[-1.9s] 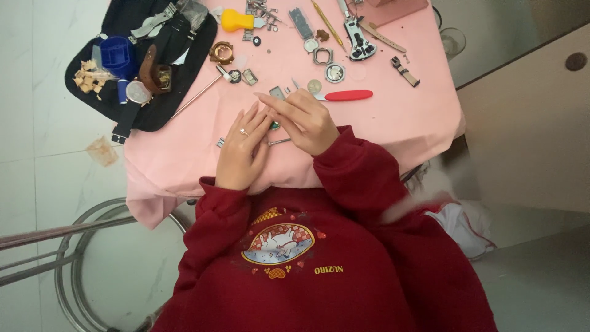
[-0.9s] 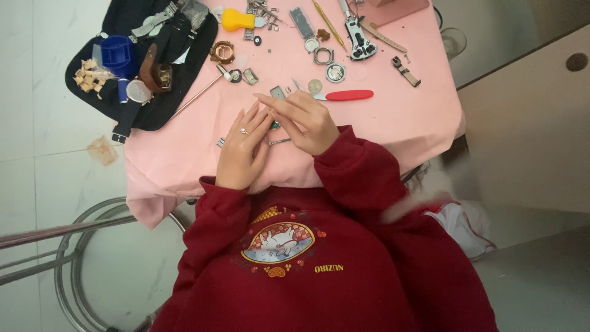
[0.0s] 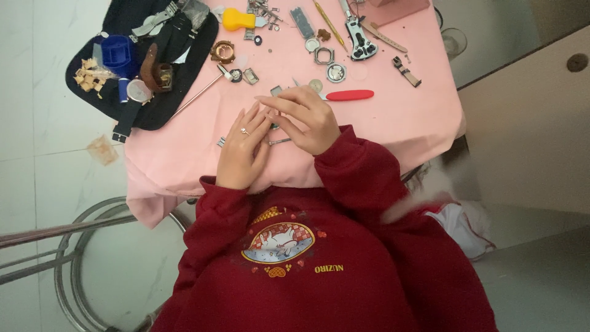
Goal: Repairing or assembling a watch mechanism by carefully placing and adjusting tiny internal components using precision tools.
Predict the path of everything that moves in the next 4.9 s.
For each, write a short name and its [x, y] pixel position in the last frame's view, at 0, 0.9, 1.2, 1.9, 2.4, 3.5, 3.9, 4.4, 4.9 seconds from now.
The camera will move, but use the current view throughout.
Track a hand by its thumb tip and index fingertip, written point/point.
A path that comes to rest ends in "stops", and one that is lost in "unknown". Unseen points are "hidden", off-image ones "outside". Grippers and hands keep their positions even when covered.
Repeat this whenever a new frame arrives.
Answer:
right hand: [270, 113]/[261, 98] [275, 111]/[264, 99] [276, 111]/[263, 98] [269, 116]/[260, 101] [274, 111]/[263, 95] [275, 110]/[264, 98] [271, 111]/[262, 99] [272, 112]/[262, 91] [277, 103]/[275, 85]

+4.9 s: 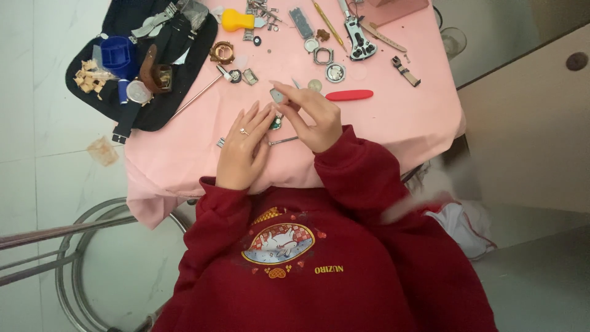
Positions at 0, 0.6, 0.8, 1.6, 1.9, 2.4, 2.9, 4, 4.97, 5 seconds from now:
left hand: [264, 137]/[277, 110] [264, 138]/[275, 109] [264, 137]/[275, 110] [264, 137]/[276, 110] [264, 137]/[276, 111] [263, 138]/[280, 112] [262, 138]/[275, 122] [262, 137]/[277, 114] stops
right hand: [277, 104]/[274, 86] [281, 98]/[275, 81] [281, 98]/[275, 81] [283, 97]/[275, 81] [284, 96]/[275, 81] [282, 98]/[273, 84] [281, 98]/[274, 84] [274, 109]/[264, 95] stops

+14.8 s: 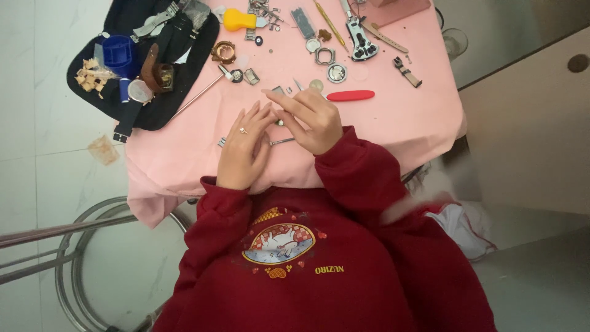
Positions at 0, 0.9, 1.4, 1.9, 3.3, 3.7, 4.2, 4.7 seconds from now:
tiny precision screwdriver: hidden hidden hidden hidden [289, 96] [290, 95] [286, 98] [279, 105]
right hand: [278, 109]/[269, 95] [280, 108]/[270, 95] [279, 108]/[267, 95] [279, 108]/[268, 92] [286, 97]/[282, 77] [286, 96]/[280, 76] [283, 99]/[277, 82] [278, 106]/[270, 93]

